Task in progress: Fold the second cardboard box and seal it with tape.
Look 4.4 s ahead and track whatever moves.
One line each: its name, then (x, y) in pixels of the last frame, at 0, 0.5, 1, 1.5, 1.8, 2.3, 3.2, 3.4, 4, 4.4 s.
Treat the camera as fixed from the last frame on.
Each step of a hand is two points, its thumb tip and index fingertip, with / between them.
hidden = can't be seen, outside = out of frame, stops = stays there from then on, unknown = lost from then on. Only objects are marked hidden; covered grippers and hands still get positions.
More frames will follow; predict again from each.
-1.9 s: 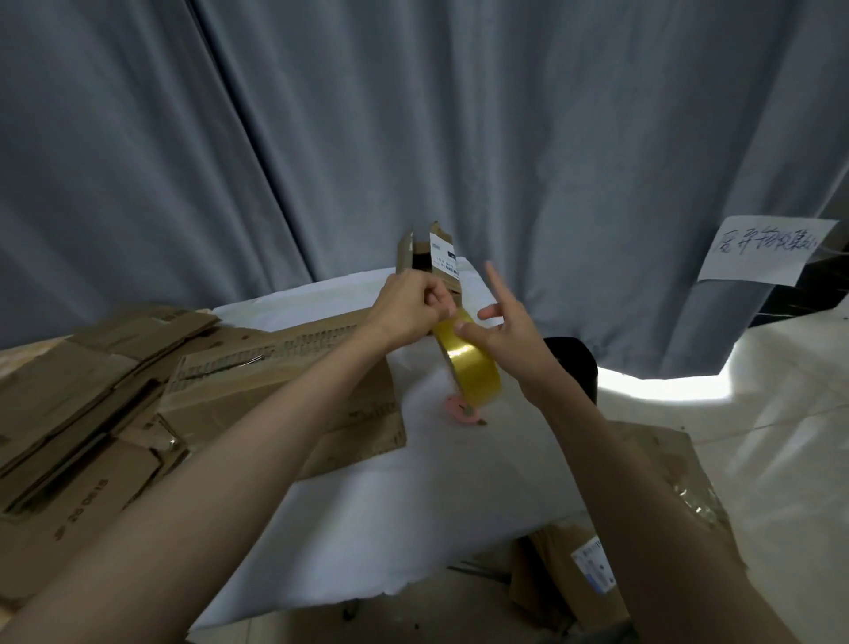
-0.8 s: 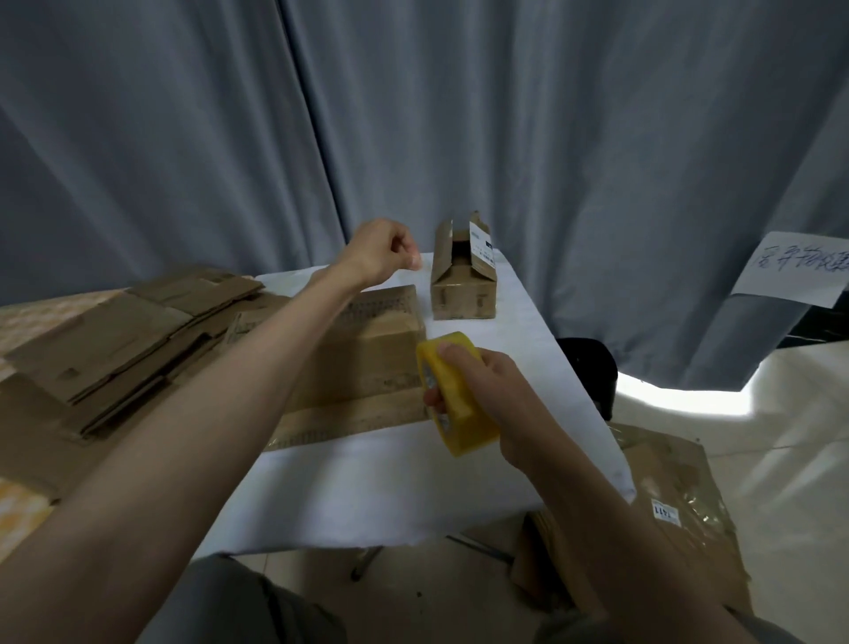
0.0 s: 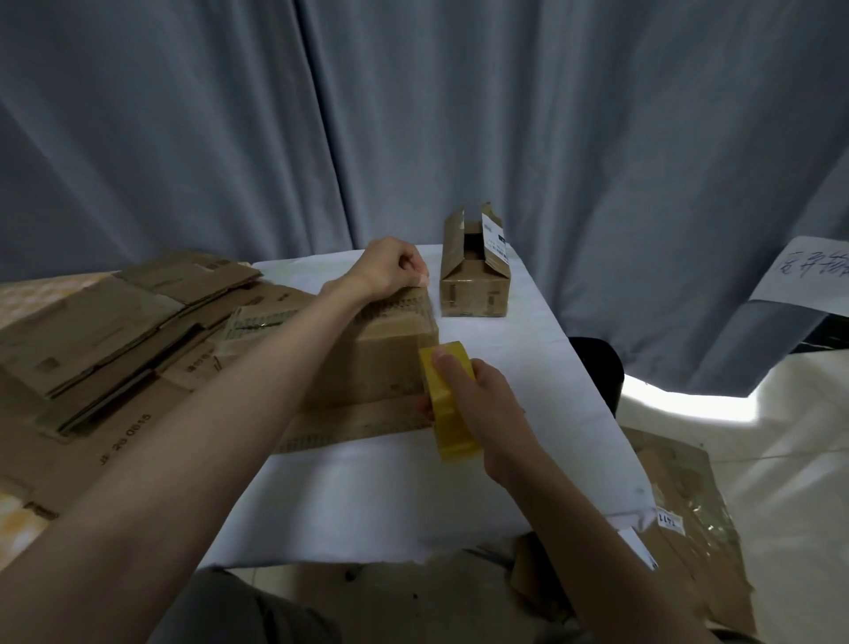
yellow tape roll: (451, 401) (448, 405) (456, 410) (452, 410) (452, 410) (453, 410) (456, 414) (459, 423) (472, 398) (469, 396)
small pink box cutter: hidden hidden (501, 394) (488, 316) (458, 339) (448, 342) hidden hidden hidden hidden
left hand: (425, 280)/(426, 276) (424, 286)/(425, 286) (456, 361)/(427, 296) (452, 378)/(427, 298) (452, 377)/(428, 299) (454, 377)/(428, 299) (459, 382)/(429, 298) (445, 323)/(433, 309) (459, 349)/(453, 326) (470, 378)/(453, 346)
right hand: (442, 345)/(441, 367) (438, 360)/(441, 373) (493, 381)/(495, 375) (477, 318)/(479, 307) (456, 342)/(446, 333) (444, 344)/(437, 335) (444, 346)/(455, 364) (450, 363)/(455, 360) (472, 386)/(478, 341) (468, 381)/(482, 338)

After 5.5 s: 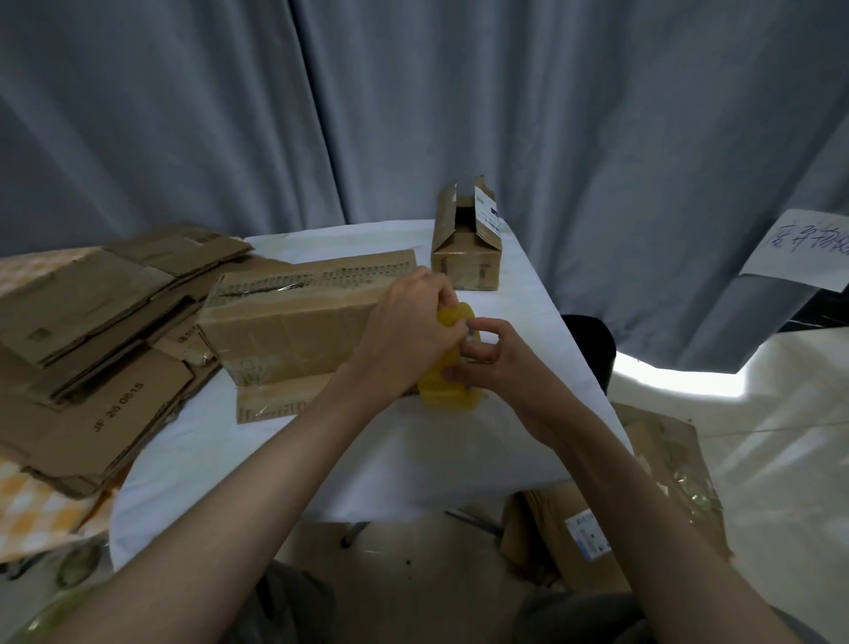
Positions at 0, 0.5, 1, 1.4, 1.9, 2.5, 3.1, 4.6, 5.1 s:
left hand: (462, 318)/(453, 305) (471, 317)/(460, 302) (464, 327)/(455, 308) (461, 326)/(451, 315) (460, 326)/(453, 313) (457, 327)/(449, 315) (461, 322)/(444, 324) (451, 338)/(441, 327) (452, 321)/(453, 314)
right hand: (439, 373)/(462, 325) (439, 369)/(461, 326) (445, 374)/(461, 328) (452, 375)/(460, 330) (452, 377)/(459, 331) (452, 375)/(456, 329) (453, 380)/(457, 332) (463, 399)/(453, 339) (461, 393)/(454, 336)

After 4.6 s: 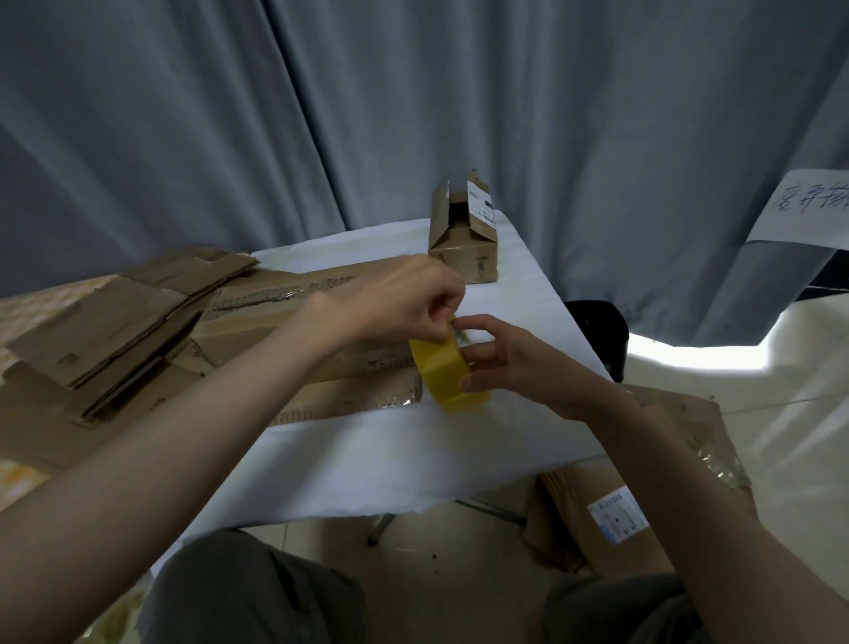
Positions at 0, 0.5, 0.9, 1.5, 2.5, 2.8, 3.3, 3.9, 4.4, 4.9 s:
yellow tape roll: (448, 364) (448, 363) (449, 361) (474, 355) (488, 365) (484, 375) (458, 383) (357, 406) (314, 431) (339, 439)
long brown cardboard box: (310, 339) (310, 339) (310, 339) (310, 339) (310, 339) (310, 339) (323, 346) (320, 357) stops
left hand: (446, 329)/(435, 320) (447, 314)/(448, 307) (442, 313)/(436, 315) (441, 299)/(438, 300) (447, 299)/(441, 296) (450, 302)/(445, 263) (265, 348)/(242, 310) (291, 343)/(291, 342) (265, 324)/(262, 328) (244, 298)/(243, 298)
right hand: (464, 388)/(451, 331) (461, 382)/(451, 328) (460, 381)/(449, 328) (476, 326)/(460, 308) (484, 325)/(466, 318) (467, 308)/(468, 321) (422, 319)/(429, 329) (298, 330)/(334, 338) (273, 367)/(294, 339) (287, 387)/(312, 371)

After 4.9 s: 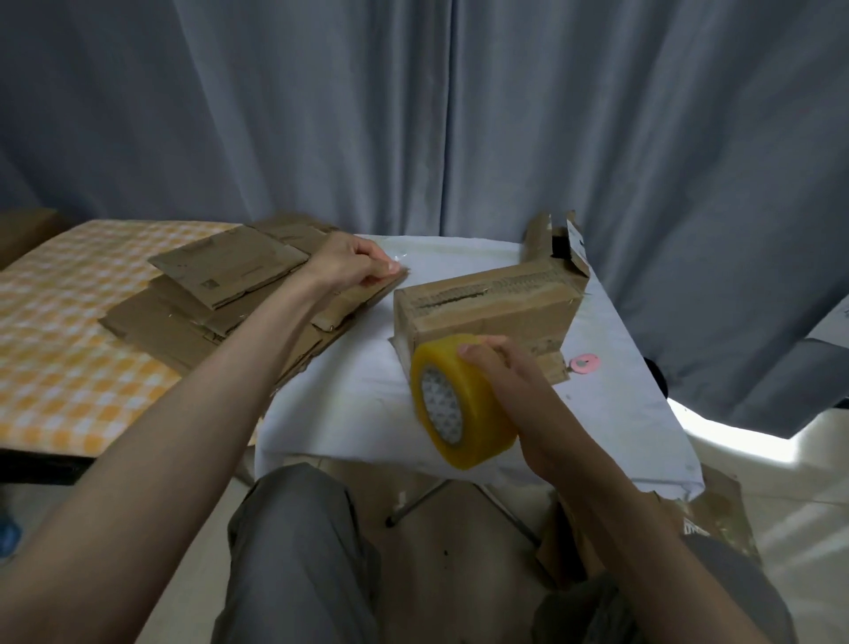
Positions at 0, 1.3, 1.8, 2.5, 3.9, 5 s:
yellow tape roll: (462, 401) (450, 397) (440, 386) (440, 394) (444, 378) (442, 377)
long brown cardboard box: (488, 327) (488, 327) (502, 314) (507, 324) (499, 315) (493, 316)
small pink box cutter: (584, 363) (584, 363) (584, 363) (584, 363) (453, 308) (437, 312)
left hand: (396, 269)/(392, 268) (433, 323)/(418, 317) (439, 335)/(419, 286) (449, 345)/(423, 285) (451, 345)/(428, 284) (452, 344)/(432, 286)
right hand: (464, 343)/(465, 338) (439, 348)/(447, 332) (428, 339)/(434, 333) (437, 355)/(426, 357) (451, 315)/(443, 308) (435, 311)/(429, 309)

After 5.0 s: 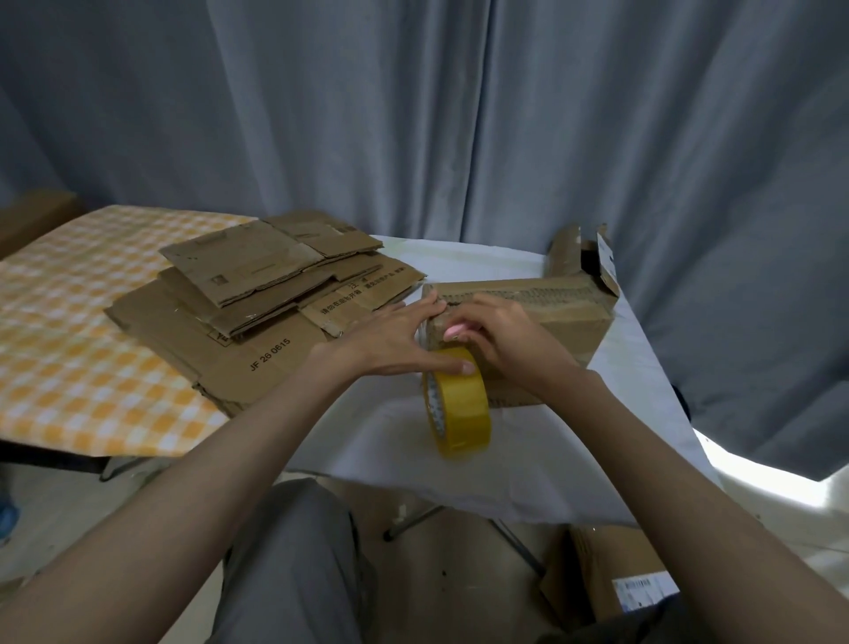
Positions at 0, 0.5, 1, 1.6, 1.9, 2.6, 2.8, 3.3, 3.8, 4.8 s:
yellow tape roll: (456, 401) (457, 404) (460, 411) (475, 400) (486, 397) (482, 400) (479, 399) (478, 396) (500, 395) (636, 421)
small pink box cutter: (456, 331) (548, 401) (566, 398) stops
left hand: (470, 367)/(452, 299) (472, 372)/(447, 298) (462, 337)/(448, 302) (457, 324)/(452, 289) (507, 391)/(497, 343) (487, 370)/(499, 351) (462, 357)/(485, 346) (472, 368)/(484, 363) (503, 349)/(506, 353) (485, 331)/(486, 292)
right hand: (454, 329)/(447, 325) (546, 402)/(543, 409) (465, 362)/(468, 354) (493, 381)/(494, 355) (499, 395)/(516, 356) (493, 411)/(517, 363) (489, 414)/(514, 363) (480, 410)/(505, 364) (513, 385)/(524, 365) (625, 446)/(616, 412)

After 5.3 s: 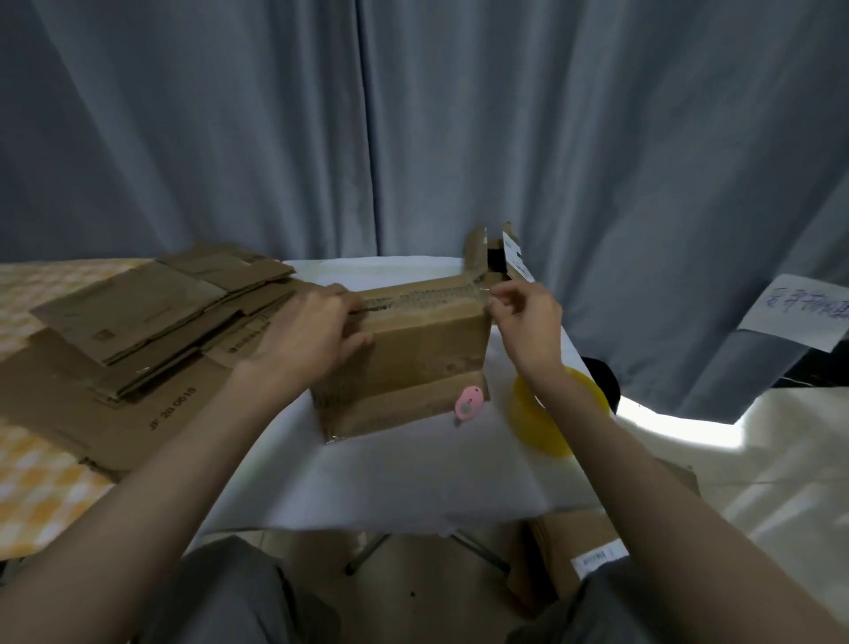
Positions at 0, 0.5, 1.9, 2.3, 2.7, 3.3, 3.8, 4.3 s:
left hand: (370, 331)/(365, 308) (475, 275)/(474, 267) (478, 285)/(473, 295) (474, 284)/(466, 281) (471, 285)/(469, 297) (480, 294)/(489, 293) (324, 319)/(315, 298) (311, 317)/(293, 295)
right hand: (493, 298)/(489, 293) (484, 299)/(493, 299) (483, 309)/(482, 312) (481, 309)/(481, 301) (477, 311)/(478, 305) (486, 311)/(489, 311) (359, 309)/(361, 287) (359, 317)/(359, 294)

